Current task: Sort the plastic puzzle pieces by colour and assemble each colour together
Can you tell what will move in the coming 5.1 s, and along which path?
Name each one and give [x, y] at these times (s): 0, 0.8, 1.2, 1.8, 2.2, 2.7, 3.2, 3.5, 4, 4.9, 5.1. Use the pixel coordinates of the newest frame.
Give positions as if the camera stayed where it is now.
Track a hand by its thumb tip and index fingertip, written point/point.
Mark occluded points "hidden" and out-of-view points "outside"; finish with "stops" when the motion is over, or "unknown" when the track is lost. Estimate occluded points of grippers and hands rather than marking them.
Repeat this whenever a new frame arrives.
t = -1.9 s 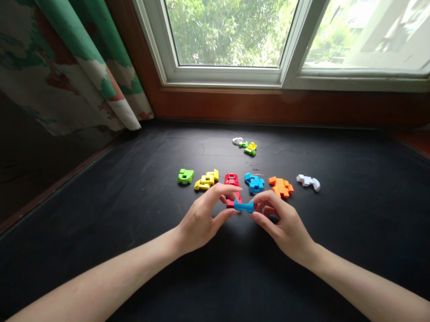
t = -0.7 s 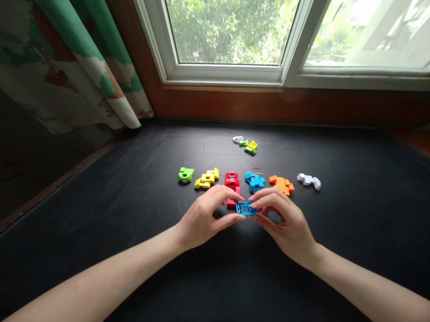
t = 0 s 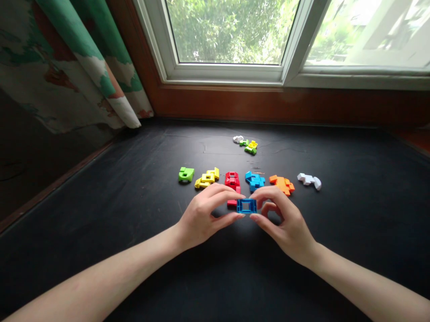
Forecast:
small blue puzzle piece with a square hole: [247, 207] [246, 205] [246, 206] [245, 206] [244, 206] [245, 207] [245, 207] [244, 208] [244, 210] [253, 204] [259, 205]
left hand: [240, 213]/[244, 200] [239, 213]/[244, 200] [239, 212]/[244, 203] [237, 214]/[245, 204] [239, 212]/[243, 200] [244, 221]/[240, 204] [242, 215]/[239, 208] [240, 216]/[240, 201] [240, 216]/[240, 200] [241, 214]/[239, 207] [241, 215]/[241, 209]
right hand: [252, 212]/[253, 202] [253, 212]/[253, 205] [253, 210]/[252, 203] [253, 211]/[252, 204] [251, 212]/[251, 202] [251, 211]/[250, 203] [249, 208]/[252, 204] [250, 209]/[249, 203] [251, 209]/[250, 204] [260, 201]/[252, 201] [263, 198]/[258, 203]

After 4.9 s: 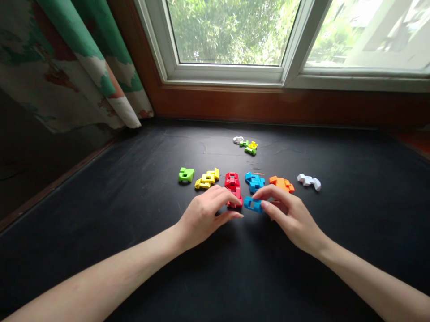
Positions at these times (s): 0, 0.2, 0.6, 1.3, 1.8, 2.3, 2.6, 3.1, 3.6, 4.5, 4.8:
small blue puzzle piece with a square hole: [253, 205] [259, 206] [265, 206] [254, 199] [256, 195] stops
white puzzle piece with a square hole: [238, 140] [238, 140] [238, 140] [238, 140] [238, 140] [238, 140] [238, 140] [238, 140] [236, 139] [248, 211] [247, 210]
left hand: [242, 215]/[239, 207] [241, 216]/[242, 210] [242, 216]/[241, 211] [242, 218]/[241, 212] [241, 217]/[240, 210] [241, 214]/[240, 209] [237, 183]/[240, 181] [239, 140]/[240, 133] [235, 140]/[234, 138] [242, 213]/[244, 206] [240, 215]/[240, 206]
right hand: [260, 202]/[253, 202] [264, 199]/[259, 204] [274, 199]/[267, 201] [257, 202]/[257, 203] [259, 198]/[262, 198] [259, 202]/[261, 204] [254, 217]/[256, 221] [257, 213]/[258, 219] [257, 213]/[257, 219] [256, 217]/[251, 208] [255, 214]/[251, 209]

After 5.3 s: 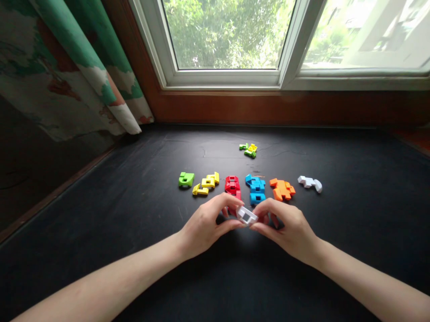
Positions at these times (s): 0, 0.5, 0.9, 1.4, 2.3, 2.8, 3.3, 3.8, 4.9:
white puzzle piece with a square hole: [247, 216] [252, 211] [249, 210] [245, 215] [241, 218] [243, 226] [247, 213] [244, 213] [247, 220]
left hand: [242, 223]/[241, 208] [245, 228]/[246, 207] [243, 224]/[243, 202] [242, 223]/[245, 204] [242, 225]/[242, 208] [248, 235]/[242, 211] [245, 228]/[243, 203] [241, 219]/[240, 202] [246, 229]/[244, 212]
right hand: [251, 223]/[254, 219] [252, 221]/[261, 222] [253, 219]/[259, 220] [255, 224]/[255, 224] [255, 222]/[248, 213] [252, 228]/[253, 229] [256, 213]/[258, 211] [254, 219]/[249, 208] [250, 226]/[255, 224]

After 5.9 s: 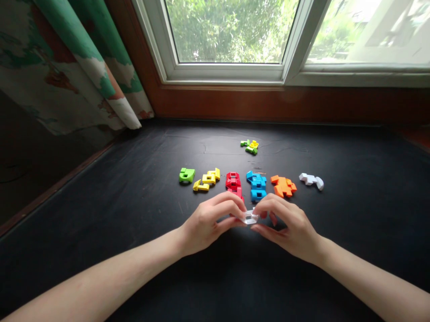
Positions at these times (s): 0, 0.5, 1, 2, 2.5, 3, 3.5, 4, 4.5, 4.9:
left hand: [245, 222]/[245, 224] [243, 221]/[245, 226] [247, 229]/[247, 207] [246, 225]/[245, 212] [245, 222]/[248, 210] [239, 216]/[251, 200] [244, 216]/[243, 204] [245, 216]/[245, 208] [248, 228]/[249, 210] [246, 218]/[246, 207]
right hand: [255, 223]/[255, 219] [256, 221]/[253, 214] [259, 221]/[255, 211] [258, 219]/[254, 211] [255, 219]/[255, 212] [254, 222]/[255, 215] [253, 224]/[254, 215] [252, 225]/[247, 205] [250, 229]/[257, 210] [249, 229]/[257, 210]

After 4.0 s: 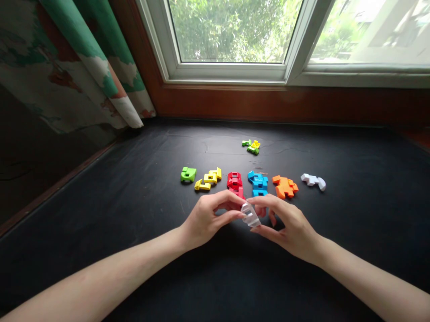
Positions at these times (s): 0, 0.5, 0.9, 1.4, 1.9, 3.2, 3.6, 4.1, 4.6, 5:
left hand: [246, 215]/[246, 208] [249, 227]/[251, 209] [248, 217]/[247, 207] [248, 216]/[245, 205] [249, 217]/[245, 202] [250, 224]/[246, 205] [247, 216]/[246, 202] [246, 217]/[247, 205] [246, 219]/[252, 207] [248, 224]/[250, 205]
right hand: [253, 225]/[248, 205] [251, 228]/[259, 209] [250, 229]/[258, 209] [251, 232]/[252, 208] [251, 229]/[251, 209] [258, 214]/[258, 212] [260, 216]/[260, 208] [264, 210]/[263, 216] [267, 209]/[261, 209] [262, 213]/[255, 208]

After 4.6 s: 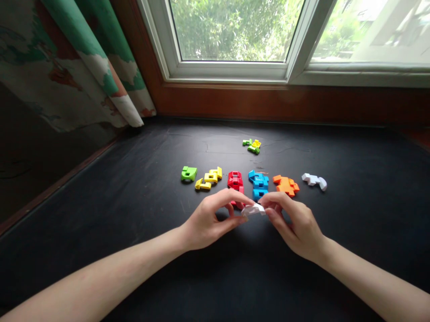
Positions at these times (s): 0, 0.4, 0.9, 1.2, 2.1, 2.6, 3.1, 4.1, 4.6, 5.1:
left hand: [247, 218]/[253, 207] [249, 224]/[251, 205] [250, 226]/[252, 205] [249, 223]/[250, 203] [250, 222]/[248, 208] [249, 225]/[245, 213] [249, 224]/[248, 215] [250, 220]/[243, 216] [251, 223]/[247, 219] [251, 228]/[243, 224]
right hand: [268, 209]/[262, 209] [263, 212]/[256, 208] [263, 215]/[257, 212] [264, 219]/[260, 215] [259, 220]/[258, 214] [262, 222]/[258, 214] [261, 221]/[259, 217] [261, 218]/[259, 212] [264, 215]/[259, 206] [255, 221]/[250, 209]

